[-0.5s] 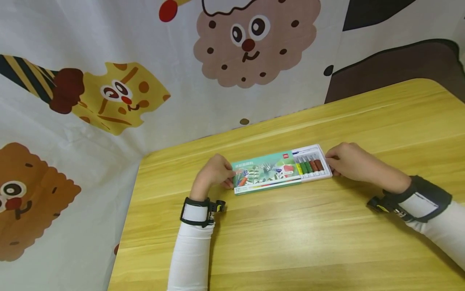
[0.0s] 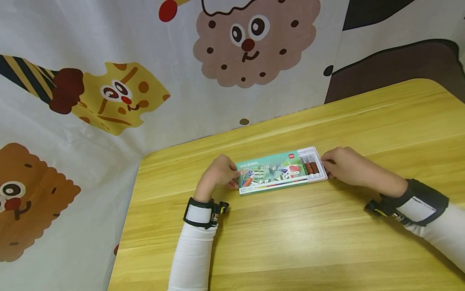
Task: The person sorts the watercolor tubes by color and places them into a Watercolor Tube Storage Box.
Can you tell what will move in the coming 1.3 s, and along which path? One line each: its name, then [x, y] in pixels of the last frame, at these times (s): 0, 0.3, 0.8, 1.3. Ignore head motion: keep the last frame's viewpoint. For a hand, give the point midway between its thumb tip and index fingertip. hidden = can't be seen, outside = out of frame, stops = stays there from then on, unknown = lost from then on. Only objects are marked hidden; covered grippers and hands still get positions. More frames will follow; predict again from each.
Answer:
right hand: [324, 165] [323, 169] [318, 174] [316, 173]

